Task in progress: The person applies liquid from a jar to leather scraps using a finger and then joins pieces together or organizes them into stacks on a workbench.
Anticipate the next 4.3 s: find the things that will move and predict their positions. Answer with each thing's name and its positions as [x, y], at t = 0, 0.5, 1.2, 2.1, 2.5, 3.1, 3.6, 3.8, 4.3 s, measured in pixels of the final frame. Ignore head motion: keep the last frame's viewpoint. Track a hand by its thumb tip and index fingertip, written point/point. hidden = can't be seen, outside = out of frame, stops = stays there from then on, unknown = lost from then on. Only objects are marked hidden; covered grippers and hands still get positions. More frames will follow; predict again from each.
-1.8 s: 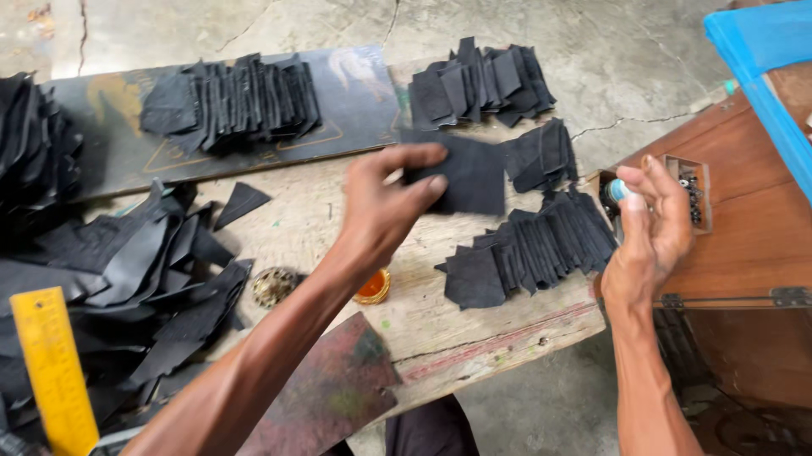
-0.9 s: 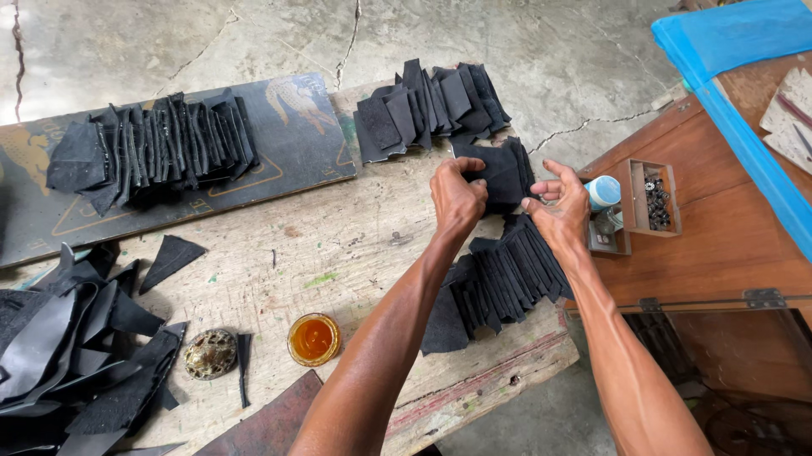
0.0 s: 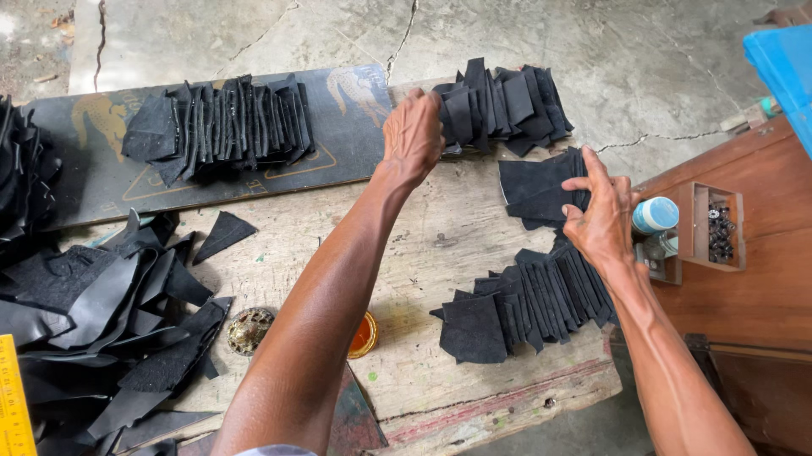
small rectangular black leather piece: [445, 119] [435, 100] [275, 208] outside outside outside outside outside outside
left hand: [427, 127]/[430, 125] [458, 121]/[449, 127] [318, 182]/[312, 158] [254, 435]/[258, 400] outside/[266, 402] outside/[260, 392] [278, 452]/[253, 386] [272, 438]/[248, 374] [260, 453]/[258, 375]
right hand: [569, 210]/[588, 148] [434, 329]/[411, 321] [397, 354]/[362, 349] [357, 399]/[345, 376] [318, 438]/[316, 383] outside/[298, 420] outside/[292, 442] outside outside

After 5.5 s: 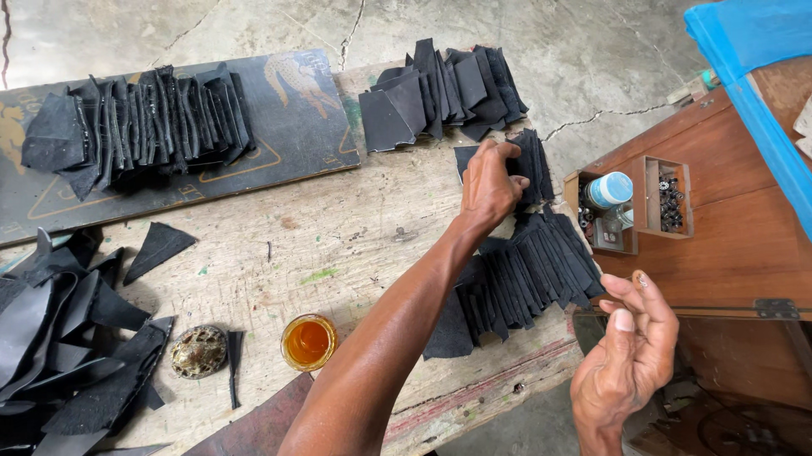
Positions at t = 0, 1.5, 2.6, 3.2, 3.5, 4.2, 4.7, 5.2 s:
small rectangular black leather piece: [520, 165] [518, 186] stops
jagged black leather piece: [392, 114] [177, 276] outside outside outside [180, 449] [196, 452] [184, 447]
left hand: [524, 180]/[515, 149] [173, 273]/[159, 242] outside/[184, 427] outside/[196, 427] outside/[191, 423] outside/[185, 410] outside/[195, 416] outside/[183, 410]
right hand: [623, 311]/[639, 282] [371, 340]/[334, 344] [346, 359]/[311, 380] outside/[276, 400] outside/[265, 436] outside outside/[244, 449] outside

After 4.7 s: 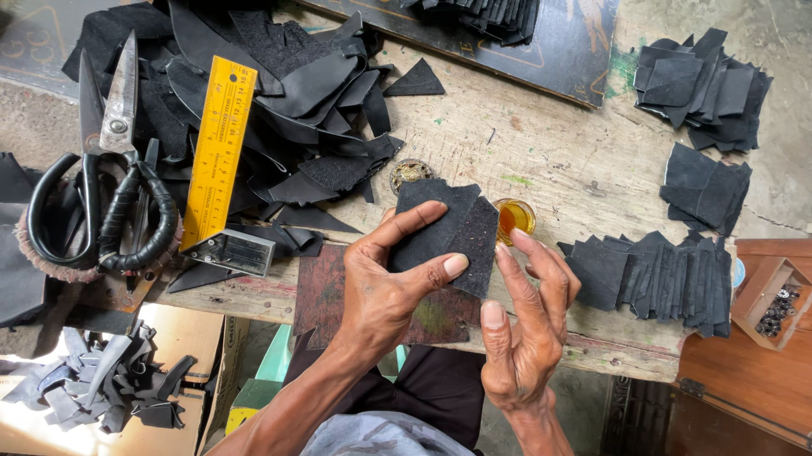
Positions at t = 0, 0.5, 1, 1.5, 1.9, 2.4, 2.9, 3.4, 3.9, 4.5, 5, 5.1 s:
jagged black leather piece: [447, 236] [434, 227] [440, 229] [603, 118] [710, 180] [702, 188] [690, 186] stops
small square black leather piece: [669, 80] [669, 80] [669, 80] [669, 80] [669, 80] [669, 80] [680, 88] [718, 65] [561, 209] [522, 272] [519, 259] [519, 244]
left hand: [464, 265]/[445, 210] [453, 253]/[432, 202] [454, 256]/[437, 204] [545, 133]/[576, 96] [697, 164]/[718, 154] [672, 187]/[679, 180] [659, 107]/[677, 68] [693, 81]/[730, 26] [552, 235]/[547, 204] [514, 297]/[530, 249] [518, 285]/[528, 237] [519, 271]/[529, 222]
right hand: [492, 304]/[498, 253] [489, 322]/[487, 286] [494, 335]/[493, 271] [541, 267]/[523, 241] [507, 252]/[511, 231] [505, 263]/[572, 210] [536, 254]/[540, 231] [548, 243]/[539, 232] [587, 280]/[603, 243] [565, 295]/[565, 240] [566, 308]/[560, 247] [557, 316]/[555, 259]

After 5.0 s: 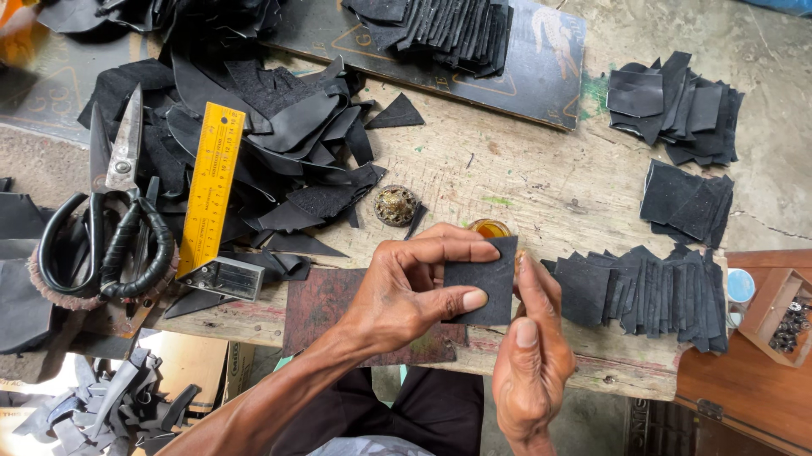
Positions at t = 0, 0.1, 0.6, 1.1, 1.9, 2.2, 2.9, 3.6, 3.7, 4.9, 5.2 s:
small square black leather piece: [481, 280] [477, 266] [467, 255] [468, 254] [566, 248] [683, 188] [695, 205] stops
curved-edge black leather piece: [636, 94] [636, 94] [636, 94] [636, 94] [636, 94] [636, 94] [636, 94] [649, 79] [623, 82] [386, 277] [394, 294]
left hand: [483, 304]/[492, 258] [481, 291]/[489, 245] [472, 277]/[478, 230] [471, 276]/[475, 230] [551, 265]/[574, 231] [689, 194]/[699, 174] [693, 127]/[691, 119] [619, 90]/[622, 74] [597, 87]/[600, 71] [382, 292]/[385, 258] [392, 305]/[402, 265]
right hand: [529, 325]/[525, 267] [521, 332]/[519, 278] [510, 336]/[508, 289] [516, 332]/[511, 295] [677, 322]/[648, 268] [717, 378]/[720, 339] [719, 380]/[718, 350] [633, 307]/[630, 280] [602, 286]/[597, 261] [537, 272]/[502, 264] [466, 312]/[470, 275]

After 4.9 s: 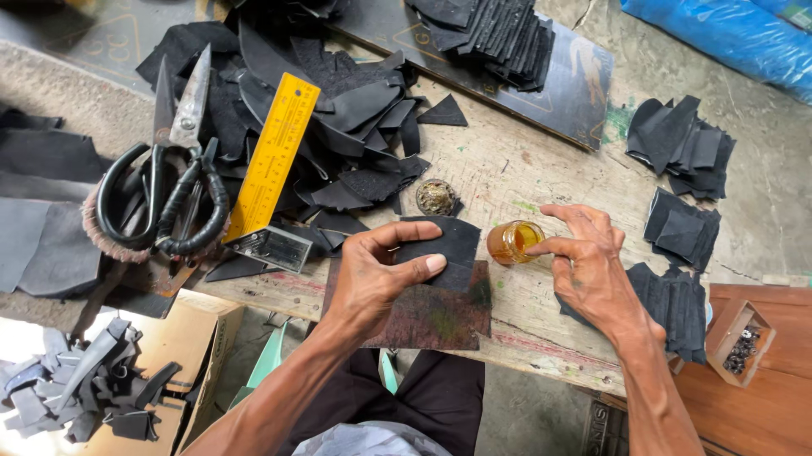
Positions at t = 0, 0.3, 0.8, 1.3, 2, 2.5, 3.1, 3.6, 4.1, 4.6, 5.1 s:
curved-edge black leather piece: [440, 251] [458, 264] [464, 271] [462, 265] [455, 257] [464, 260] [665, 192] [678, 231] stops
long tapered black leather piece: [667, 132] [667, 132] [667, 132] [667, 132] [667, 132] [667, 132] [667, 132] [667, 132] [667, 132] [671, 140] [703, 124]
left hand: [438, 264]/[438, 234] [459, 273]/[463, 240] [465, 281]/[469, 244] [467, 276]/[470, 240] [462, 266]/[460, 229] [468, 272]/[466, 235] [650, 194]/[673, 172] [670, 230]/[681, 222] [678, 221]/[685, 217] [663, 165]/[651, 141] [695, 124]/[703, 111]
right hand: [563, 266]/[532, 256] [521, 288]/[531, 254] [506, 299]/[511, 253] [507, 312]/[506, 262] [498, 331]/[495, 289] [504, 343]/[503, 287] [558, 291]/[545, 265] [538, 284]/[555, 264] [545, 283]/[563, 238] [550, 274]/[558, 241] [577, 261]/[564, 248]

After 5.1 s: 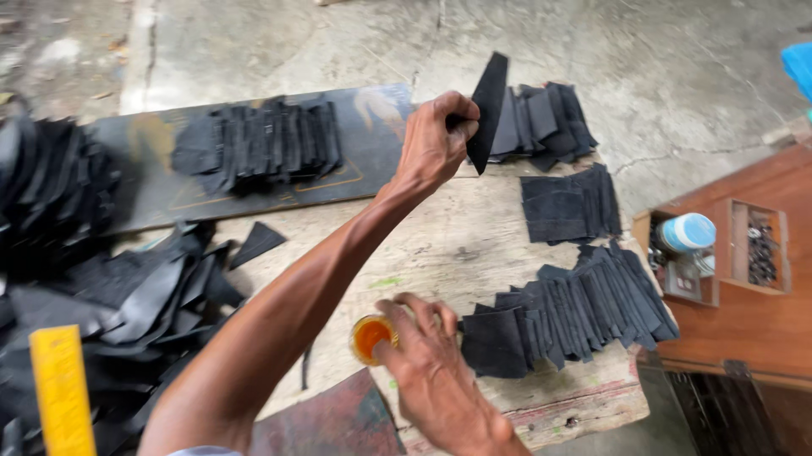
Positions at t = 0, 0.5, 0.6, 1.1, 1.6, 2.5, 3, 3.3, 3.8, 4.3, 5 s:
long tapered black leather piece: [486, 114] [298, 399] outside outside outside outside outside outside outside outside [258, 419]
left hand: [470, 125]/[470, 109] [276, 454]/[282, 399] outside/[270, 448] outside outside outside outside outside/[166, 453] outside outside outside/[235, 397]
right hand: [404, 351]/[381, 346] [358, 452]/[356, 410] outside/[339, 422] outside/[303, 436] outside outside outside outside outside outside outside

